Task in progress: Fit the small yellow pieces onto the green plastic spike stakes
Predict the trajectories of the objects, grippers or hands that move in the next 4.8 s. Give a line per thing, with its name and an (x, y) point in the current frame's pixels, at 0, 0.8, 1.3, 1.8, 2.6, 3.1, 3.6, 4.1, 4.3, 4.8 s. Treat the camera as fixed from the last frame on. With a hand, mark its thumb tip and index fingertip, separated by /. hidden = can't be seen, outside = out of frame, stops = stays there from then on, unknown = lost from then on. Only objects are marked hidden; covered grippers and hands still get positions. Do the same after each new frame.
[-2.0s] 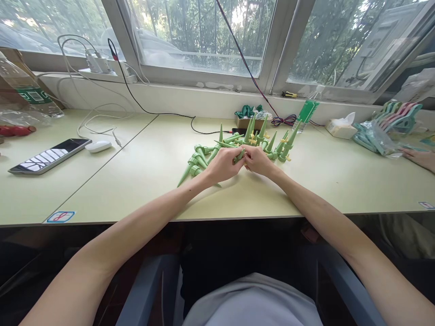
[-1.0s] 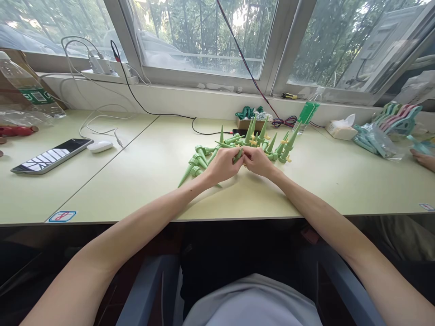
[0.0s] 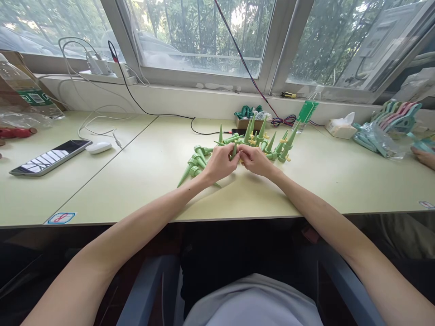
left hand: (239, 155)/(235, 160) (238, 154)/(232, 159) (239, 155)/(235, 161) (240, 157)/(236, 162) (241, 159)/(235, 165) (242, 158)/(237, 165) (243, 157)/(242, 162) (244, 156)/(243, 161) (243, 152)/(240, 158) (242, 165)/(242, 163)
right hand: (241, 153)/(241, 159) (240, 152)/(241, 159) (241, 154)/(243, 159) (242, 157)/(244, 160) (243, 159)/(245, 161) (243, 158)/(242, 160) (240, 158)/(239, 158) (236, 155)/(237, 156) (241, 146)/(239, 150) (237, 150)/(237, 151)

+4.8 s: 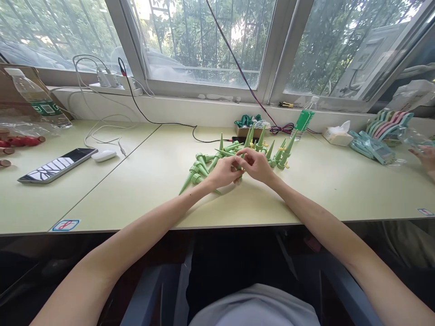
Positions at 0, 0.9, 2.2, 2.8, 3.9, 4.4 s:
green plastic spike stake: (241, 163) (262, 154) (259, 163) stops
left hand: (243, 172)/(242, 170) (242, 161)/(241, 164) (244, 174)/(246, 177) stops
right hand: (237, 158)/(238, 159) (264, 139)/(263, 144) (257, 150)/(262, 156) (265, 141)/(265, 149) (263, 161)/(262, 159) (267, 137)/(267, 134)

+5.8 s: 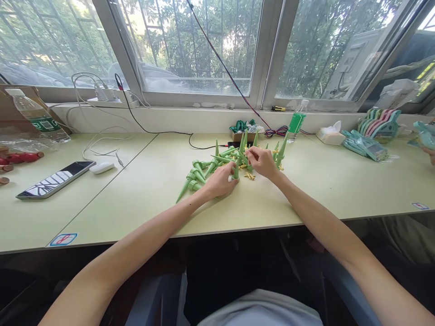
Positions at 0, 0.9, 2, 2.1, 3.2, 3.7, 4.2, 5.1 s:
left hand: (237, 181)/(236, 172) (237, 169)/(235, 168) (233, 171)/(233, 170) (234, 172)/(233, 168) (244, 181)/(237, 188) (244, 181)/(239, 189) (243, 181)/(242, 188) (243, 181)/(237, 188)
right hand: (246, 151)/(247, 160) (242, 160)/(245, 167) (242, 163)/(243, 169) (242, 163)/(243, 168) (246, 176)/(248, 177) (245, 175)/(243, 177) (243, 175)/(241, 177) (242, 174)/(238, 177)

